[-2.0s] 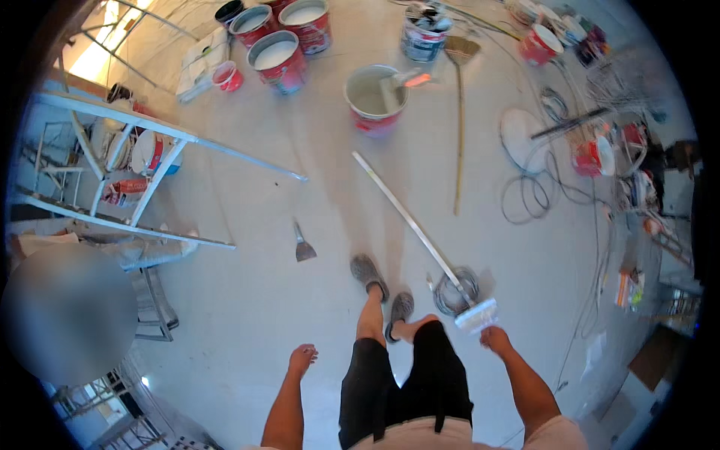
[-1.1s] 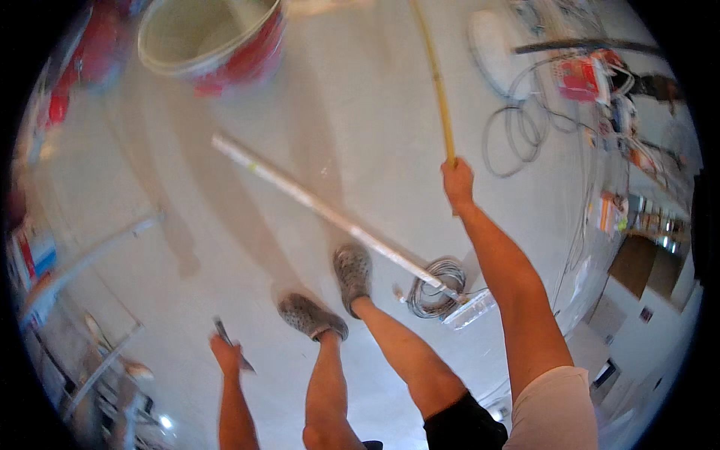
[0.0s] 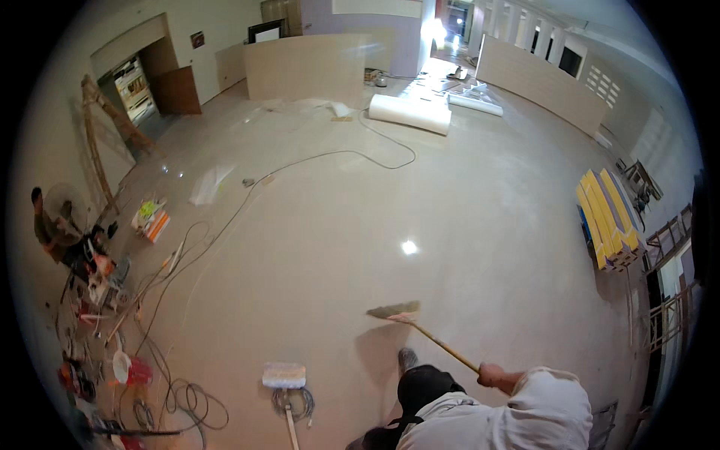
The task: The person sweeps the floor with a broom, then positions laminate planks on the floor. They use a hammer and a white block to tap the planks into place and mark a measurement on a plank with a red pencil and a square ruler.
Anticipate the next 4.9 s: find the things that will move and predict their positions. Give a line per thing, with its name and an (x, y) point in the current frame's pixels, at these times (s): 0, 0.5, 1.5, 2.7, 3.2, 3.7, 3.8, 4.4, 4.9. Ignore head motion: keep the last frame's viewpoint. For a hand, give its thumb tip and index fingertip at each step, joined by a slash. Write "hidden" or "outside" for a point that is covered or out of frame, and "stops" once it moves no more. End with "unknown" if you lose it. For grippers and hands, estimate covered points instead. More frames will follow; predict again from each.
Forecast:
straw broom with long yellow handle: (441, 343) (515, 306) (503, 200) (443, 112) (357, 106) (397, 110) (401, 111) (355, 103) (398, 94)
metal putty scraper: hidden (331, 387) (402, 220) (473, 210) (463, 182) (472, 167) (474, 166) (454, 173) (421, 170)
long black power cord: (332, 153) (332, 153) (332, 153) (332, 153) (312, 126) (294, 125) (294, 125) (298, 114) (300, 106)
left hand: (344, 430)/(339, 427) (343, 367)/(342, 369) (416, 195)/(413, 198) (462, 184)/(464, 188) (452, 172)/(451, 177) (462, 164)/(462, 168) (466, 164)/(467, 168) (442, 165)/(442, 168) (409, 150)/(409, 154)
right hand: (481, 378)/(484, 375) (509, 359)/(510, 365) (509, 247)/(511, 249) (479, 147)/(475, 146) (368, 131)/(368, 132) (453, 124)/(448, 125) (452, 128)/(447, 129) (381, 133)/(377, 135) (442, 122)/(440, 123)

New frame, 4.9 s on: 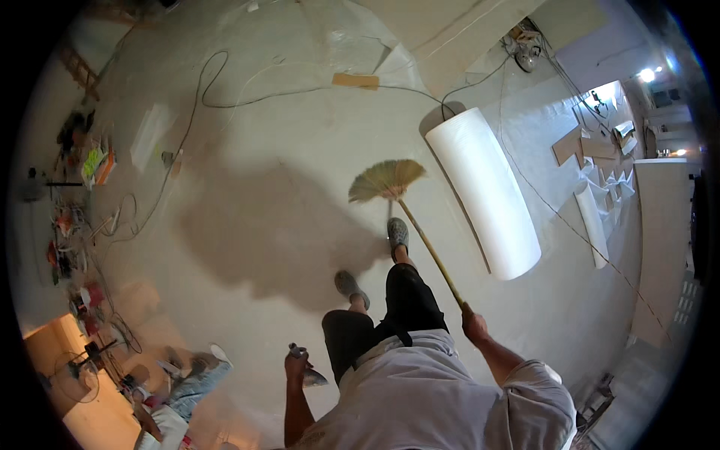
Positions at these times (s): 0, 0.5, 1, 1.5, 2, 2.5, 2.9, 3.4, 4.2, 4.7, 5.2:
straw broom with long yellow handle: (422, 236) (392, 109) (440, 255) (457, 270) (514, 355) (556, 351) (593, 309) (619, 246) (617, 229) (612, 175) (588, 89)
metal putty scraper: (307, 369) (343, 357) (339, 332) (355, 331) (398, 351) (482, 315) (524, 283) (559, 296) (567, 297) (550, 271) (562, 217)
long black power cord: (214, 67) (265, 82) (214, 103) stops
left hand: (306, 354)/(305, 350) (345, 344)/(342, 339) (345, 324)/(341, 318) (364, 322)/(362, 319) (410, 342)/(404, 341) (494, 306)/(488, 304) (533, 273)/(528, 272) (564, 282)/(558, 283) (570, 285)/(563, 288) (550, 258)/(547, 262) (559, 203)/(552, 204)
right hand: (465, 309)/(465, 299) (428, 162)/(427, 158) (469, 326)/(471, 320) (468, 314)/(466, 313) (499, 400)/(500, 398) (551, 361)/(551, 362) (590, 329)/(590, 332) (624, 261)/(624, 263) (620, 236)/(621, 238) (615, 173)/(615, 176) (595, 100)/(593, 100)

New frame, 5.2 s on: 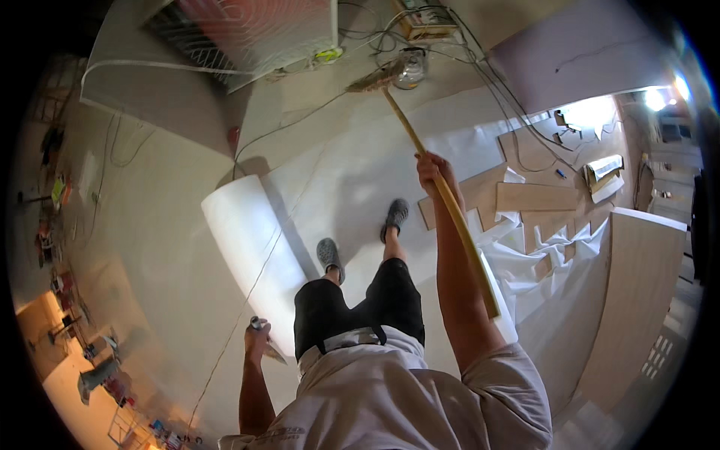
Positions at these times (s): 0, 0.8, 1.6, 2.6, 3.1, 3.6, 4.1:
straw broom with long yellow handle: (411, 133) (485, 109) (505, 89) (540, 64) (585, 129) (549, 62) (577, 115)
metal putty scraper: (267, 342) (320, 301) (340, 190) (424, 113) (456, 96) (467, 115) (468, 107)
left hand: (269, 325)/(267, 322) (330, 282)/(323, 283) (352, 179)/(348, 182) (430, 108)/(424, 111) (462, 94)/(455, 95) (468, 110)/(461, 111) (470, 99)/(461, 100)
right hand: (429, 153)/(420, 155) (502, 134)/(500, 134) (515, 107)/(519, 112) (548, 80)/(551, 83) (588, 138)/(590, 140) (554, 75)/(553, 77) (580, 129)/(582, 132)

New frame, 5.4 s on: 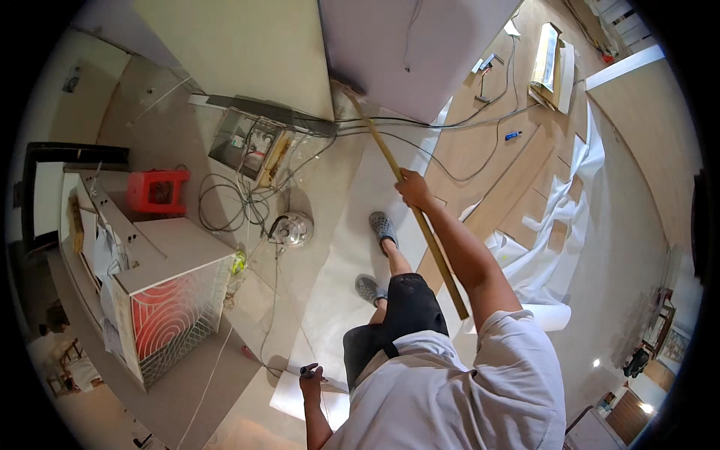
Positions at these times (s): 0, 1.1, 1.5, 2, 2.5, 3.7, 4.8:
straw broom with long yellow handle: (385, 150) (384, 108) (393, 119) (495, 185) (396, 217) (484, 251) (566, 240)
metal putty scraper: (319, 379) (379, 363) (357, 347) (334, 336) (328, 377) (368, 374) (421, 349)
left hand: (321, 368)/(317, 365) (377, 350)/(375, 350) (359, 337)/(357, 336) (338, 325)/(335, 321) (330, 366)/(330, 365) (369, 358)/(366, 356) (421, 336)/(415, 330)
right hand: (397, 183)/(397, 177) (425, 154)/(420, 150) (436, 168)/(432, 160) (500, 229)/(501, 228) (430, 279)/(426, 266) (490, 289)/(492, 295) (570, 274)/(568, 279)

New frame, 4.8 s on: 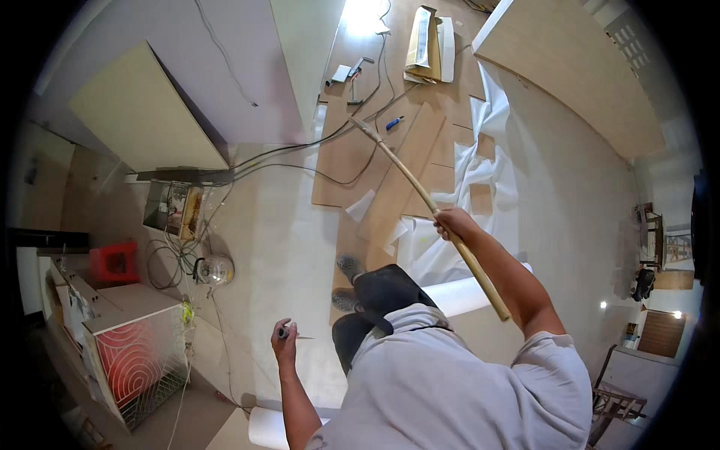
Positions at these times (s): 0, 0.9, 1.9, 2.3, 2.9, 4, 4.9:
straw broom with long yellow handle: (414, 183) (460, 160) (447, 176) stops
metal putty scraper: (294, 334) (326, 267) (410, 219) (423, 233) (424, 229) hidden hidden
light wood laminate plank: (405, 171) (405, 171) (405, 171) (397, 185) (403, 187) (399, 187) (320, 281)
left hand: (293, 323)/(290, 319) (329, 271)/(325, 271) (381, 237)/(381, 230) (365, 240)/(359, 239) (362, 231)/(362, 232) (342, 271)/(338, 269) (295, 299)/(293, 304)
right hand: (435, 215)/(436, 221) (456, 214)/(456, 215) (415, 219)/(415, 221) (431, 231)/(437, 231) (402, 214)/(402, 217) (405, 176)/(404, 167) (306, 285)/(305, 276)

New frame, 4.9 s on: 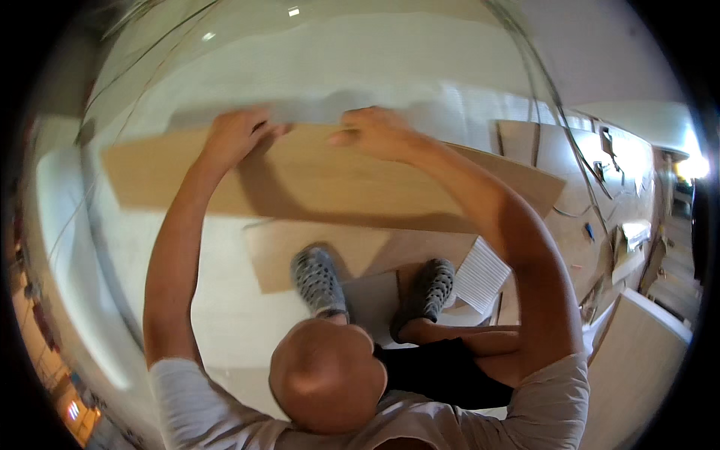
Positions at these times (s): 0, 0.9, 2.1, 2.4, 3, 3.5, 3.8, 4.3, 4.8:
light wood laminate plank: (332, 174) (334, 171) (342, 174) (342, 173) (333, 168) (334, 170) (343, 176) (341, 174) (349, 165)
left hand: (280, 126)/(264, 128) (267, 141)/(249, 151) (247, 147)/(238, 156) (263, 142)/(254, 149) (289, 143)/(283, 142) (287, 140)/(283, 135) (272, 151)/(273, 142) stops
right hand: (334, 142)/(356, 134) (412, 122)/(426, 125) (393, 124)/(407, 131) (405, 119)/(416, 123) (419, 121)/(428, 125) (425, 119)/(429, 119) (413, 125)/(414, 124) (419, 125)/(418, 126) (425, 119)/(426, 109)

